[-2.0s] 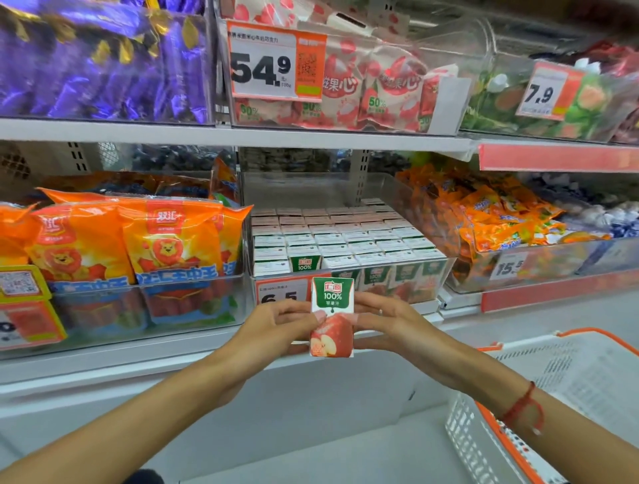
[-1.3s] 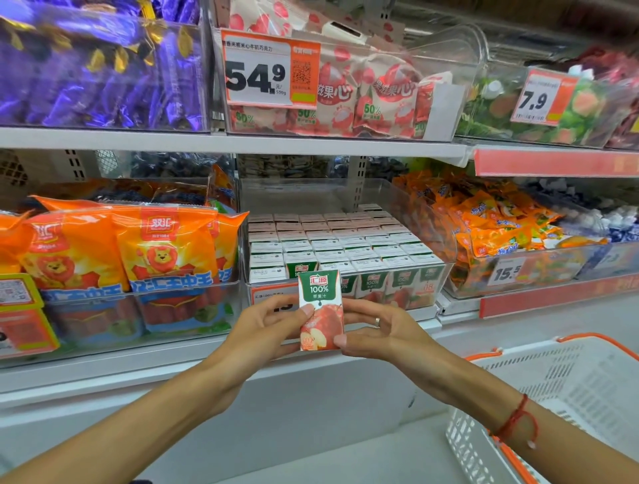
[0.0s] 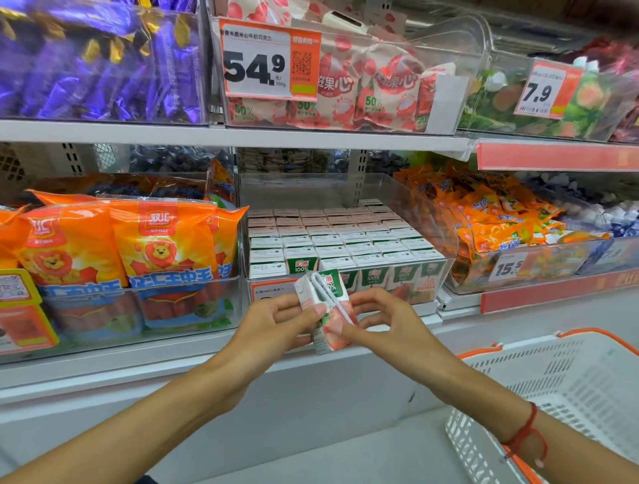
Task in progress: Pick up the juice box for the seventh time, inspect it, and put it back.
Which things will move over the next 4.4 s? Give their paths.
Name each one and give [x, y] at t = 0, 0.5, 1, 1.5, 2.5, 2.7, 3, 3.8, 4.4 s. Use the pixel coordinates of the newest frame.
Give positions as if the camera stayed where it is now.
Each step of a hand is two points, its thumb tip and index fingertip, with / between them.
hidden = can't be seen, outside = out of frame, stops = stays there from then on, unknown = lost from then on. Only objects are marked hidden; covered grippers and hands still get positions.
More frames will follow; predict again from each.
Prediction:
apple juice box: [326, 310] [330, 303] [313, 289] [329, 309] [337, 314] [333, 314] [326, 305] [331, 293] [308, 251]
left hand: [325, 301]/[332, 290] [316, 293]/[333, 291] [329, 313]/[319, 262] [336, 335]/[340, 279] [322, 292]/[323, 328] [320, 291]/[318, 316] [330, 307]/[309, 266] [329, 312]/[336, 264] [311, 255]/[317, 219]
right hand: [327, 330]/[339, 304] [314, 342]/[342, 304] [341, 299]/[322, 298] [356, 291]/[348, 296] [352, 289]/[335, 306] [352, 290]/[331, 306] [339, 317]/[332, 293] [334, 309]/[336, 274] [351, 293]/[348, 257]

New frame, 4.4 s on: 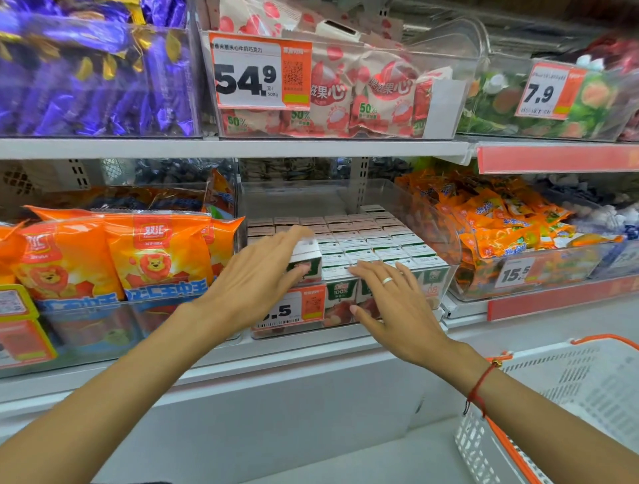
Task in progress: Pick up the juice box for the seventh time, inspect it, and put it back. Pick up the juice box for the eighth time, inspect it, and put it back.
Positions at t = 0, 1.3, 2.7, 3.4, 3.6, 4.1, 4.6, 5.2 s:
apple juice box: [305, 261] [299, 276] stops
apple juice box: hidden [303, 263] [336, 337] [314, 321] [314, 320] [313, 323] [314, 320] [322, 316]
left hand: [307, 266]/[313, 229] [246, 300]/[235, 266] [333, 330]/[334, 318] [313, 313]/[318, 300] [327, 310]/[323, 295] [313, 305]/[315, 287] [309, 307]/[314, 298] [319, 308]/[320, 300]
right hand: [350, 303]/[348, 265] [296, 269]/[296, 256] [342, 295]/[336, 296] [322, 349]/[327, 308] [311, 355]/[330, 310] [311, 348]/[314, 318] [322, 323]/[322, 313] [307, 350]/[332, 312]

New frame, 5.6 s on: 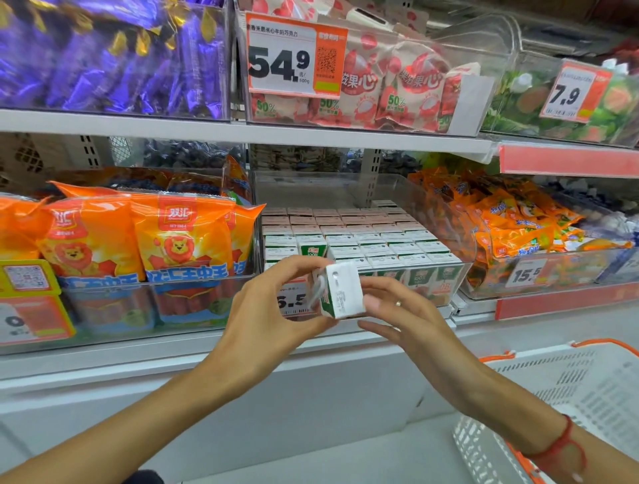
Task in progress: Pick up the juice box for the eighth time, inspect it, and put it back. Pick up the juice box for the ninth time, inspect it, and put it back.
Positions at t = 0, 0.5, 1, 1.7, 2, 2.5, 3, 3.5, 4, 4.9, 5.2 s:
apple juice box: [336, 290] [351, 298] [358, 293] [343, 301] [343, 305] [360, 292] [328, 280] [322, 232] [319, 247] [315, 255] [315, 255]
left hand: [339, 317]/[335, 261] [357, 331]/[352, 270] [363, 308]/[361, 279] [325, 288]/[332, 316] [328, 292]/[334, 326] [355, 315]/[355, 271] [330, 296]/[333, 245] [328, 235]/[329, 196] [320, 253]/[322, 231] [263, 281]/[256, 250] [258, 274]/[254, 250]
right hand: [360, 305]/[344, 287] [358, 347]/[352, 268] [349, 319]/[366, 268] [370, 286]/[354, 293] [371, 285]/[359, 313] [348, 325]/[348, 280] [340, 298]/[341, 255] [365, 284]/[361, 254] [363, 294]/[361, 255] [313, 242]/[310, 234] [308, 248]/[304, 236]

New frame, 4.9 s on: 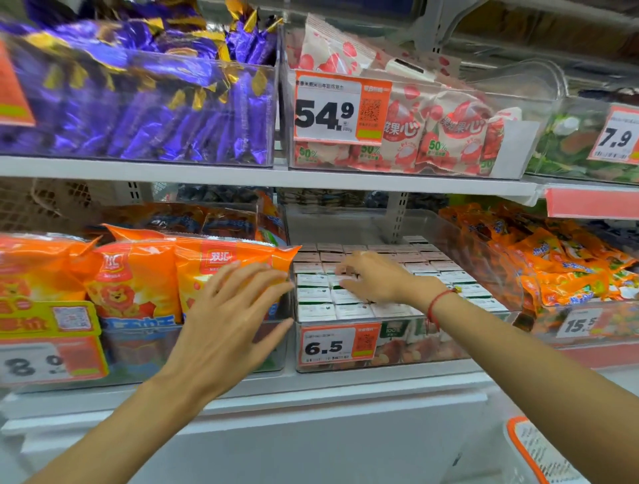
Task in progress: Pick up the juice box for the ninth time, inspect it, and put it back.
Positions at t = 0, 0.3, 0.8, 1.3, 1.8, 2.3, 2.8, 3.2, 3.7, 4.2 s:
peach juice box: hidden [340, 279] [342, 274] [349, 237] [377, 355] [468, 356] [602, 472] outside outside hidden
left hand: [292, 325]/[284, 290] [286, 315]/[283, 290] [287, 315]/[285, 292] [289, 311]/[286, 288] [377, 363]/[374, 329] [476, 358]/[459, 330] [562, 479]/[555, 435] outside/[530, 465] outside/[531, 457] [537, 462]/[534, 444]
right hand: [340, 279]/[335, 270] [334, 285]/[329, 271] [338, 277]/[333, 259] [357, 221]/[354, 210] [406, 301]/[389, 310] [471, 349]/[448, 349] outside/[594, 469] outside outside outside

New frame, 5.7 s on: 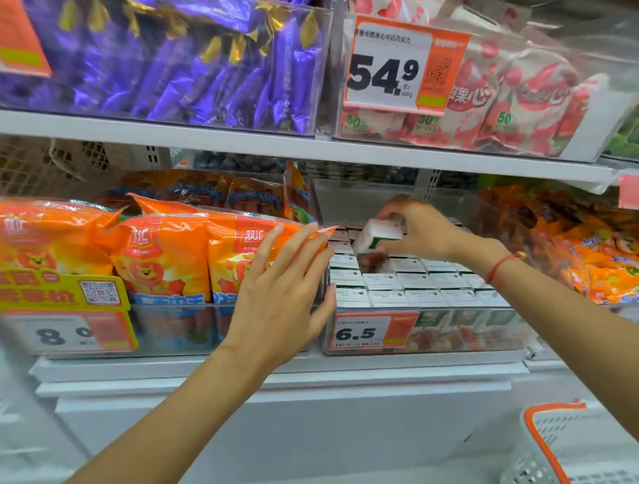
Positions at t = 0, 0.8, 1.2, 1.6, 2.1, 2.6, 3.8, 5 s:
apple juice box: [377, 245] [453, 383] [433, 376] [434, 383] [443, 374] [434, 350] [417, 353] [452, 357]
left hand: [330, 285]/[320, 250] [408, 379]/[427, 356] [429, 366]/[434, 371] [440, 360]/[439, 357] [453, 369]/[461, 369] [434, 344]/[444, 337] [423, 330]/[430, 346] [436, 356]/[436, 318]
right hand: [377, 247]/[377, 220] [464, 363]/[450, 333] [479, 359]/[442, 345] [457, 366]/[445, 343] [470, 374]/[438, 339] [430, 394]/[436, 360] [444, 407]/[415, 360] [483, 359]/[475, 304]

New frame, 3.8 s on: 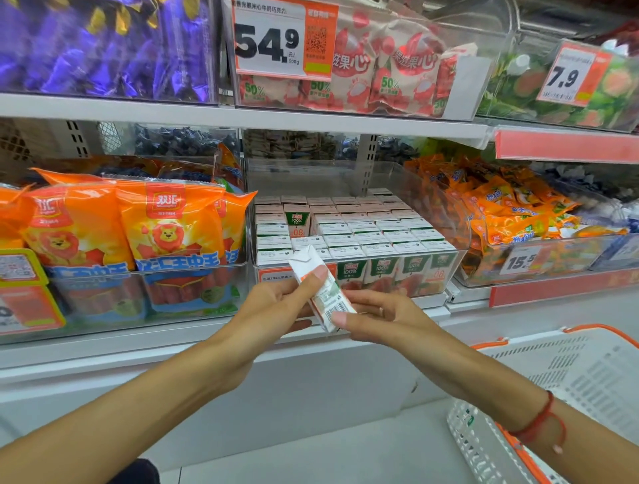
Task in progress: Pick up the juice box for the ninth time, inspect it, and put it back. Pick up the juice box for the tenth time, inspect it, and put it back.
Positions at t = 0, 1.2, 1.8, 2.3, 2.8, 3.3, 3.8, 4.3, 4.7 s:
apple juice box: [321, 289] [348, 287] [340, 289] [330, 302] [344, 282] [359, 276] [309, 203] [308, 229] [304, 234]
left hand: [324, 268]/[338, 286] [336, 288]/[338, 259] [326, 270]/[330, 285] [320, 280]/[327, 306] [347, 302]/[344, 265] [341, 300]/[353, 254] [255, 235]/[245, 200] [250, 234]/[244, 217] [251, 236]/[242, 217]
right hand: [332, 322]/[323, 297] [365, 280]/[361, 239] [362, 267]/[353, 306] [349, 283]/[345, 308] [341, 312]/[361, 241] [350, 301]/[368, 251] [307, 211]/[299, 174] [305, 233]/[298, 220] [308, 232]/[299, 227]

